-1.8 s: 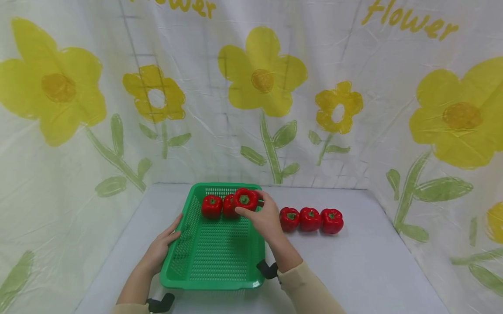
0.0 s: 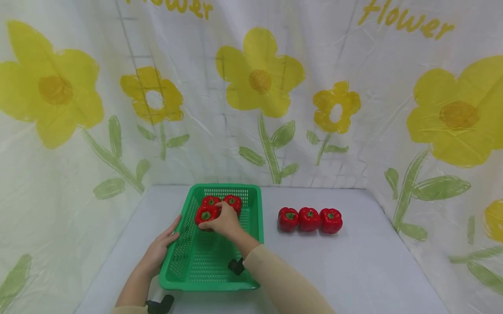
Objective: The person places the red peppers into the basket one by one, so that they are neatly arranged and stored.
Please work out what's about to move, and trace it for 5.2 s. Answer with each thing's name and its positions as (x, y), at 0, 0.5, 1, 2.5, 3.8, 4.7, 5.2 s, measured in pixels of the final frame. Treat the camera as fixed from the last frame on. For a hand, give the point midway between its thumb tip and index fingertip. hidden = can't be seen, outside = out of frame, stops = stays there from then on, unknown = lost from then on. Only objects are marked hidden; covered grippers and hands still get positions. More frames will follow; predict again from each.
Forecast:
right hand: (204, 214) (201, 219) (200, 222) (199, 217) (227, 199) (262, 201) (287, 197)

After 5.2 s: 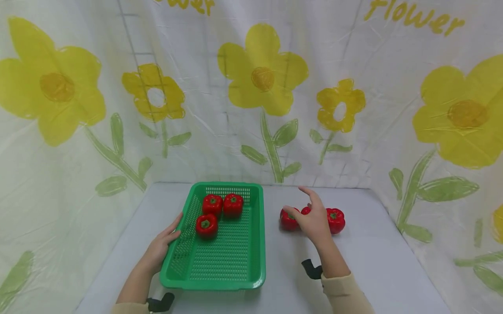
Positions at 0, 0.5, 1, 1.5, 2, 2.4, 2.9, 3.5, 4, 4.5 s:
red bell pepper: (336, 220) (336, 220) (336, 220) (334, 220) (335, 221) (337, 214) (334, 208) (314, 203) (294, 199) (273, 198)
right hand: (289, 197) (328, 197) (336, 210) (333, 216) (336, 218) (338, 211) (336, 204) (314, 199) (293, 196) (271, 196)

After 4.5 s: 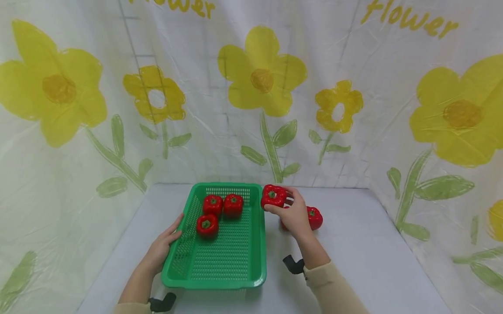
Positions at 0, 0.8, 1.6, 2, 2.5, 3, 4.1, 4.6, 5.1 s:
red bell pepper: (273, 197) (251, 195) (235, 207) (230, 214) (229, 219) stops
right hand: (271, 196) (248, 194) (234, 205) (228, 214) (227, 220) (226, 221) (235, 197) (256, 194) (287, 193)

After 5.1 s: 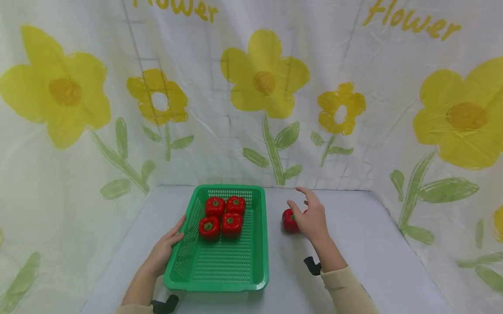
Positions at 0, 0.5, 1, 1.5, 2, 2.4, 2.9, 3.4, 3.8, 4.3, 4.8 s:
red bell pepper: (313, 221) (313, 221) (313, 221) (314, 221) (318, 216) (316, 208) (305, 202) (285, 201) (269, 203) (244, 209) (226, 219)
right hand: (289, 195) (309, 199) (312, 213) (312, 218) (315, 214) (314, 205) (303, 199) (283, 199) (264, 202) (239, 207) (221, 217)

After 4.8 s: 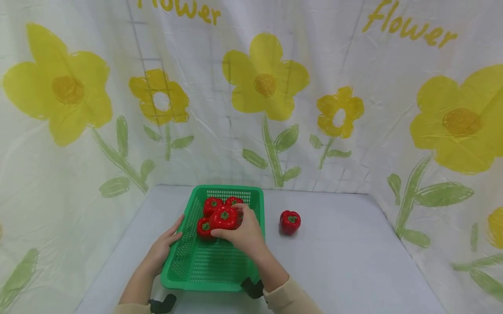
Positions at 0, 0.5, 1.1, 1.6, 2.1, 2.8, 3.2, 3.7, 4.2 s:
red bell pepper: (225, 218) (211, 230) (205, 241) (203, 246) (199, 249) stops
right hand: (220, 216) (207, 228) (200, 240) (199, 246) (197, 249) (198, 245) (202, 241) (212, 223) (235, 207)

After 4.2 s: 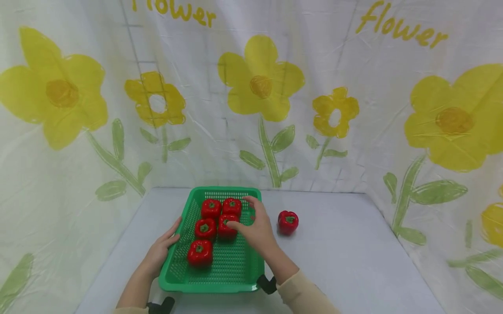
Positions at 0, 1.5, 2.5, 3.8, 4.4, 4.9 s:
red bell pepper: (288, 222) (288, 222) (285, 220) (261, 215) (243, 230) (232, 244)
right hand: (232, 208) (285, 215) (283, 217) (257, 212) (239, 229) (226, 245)

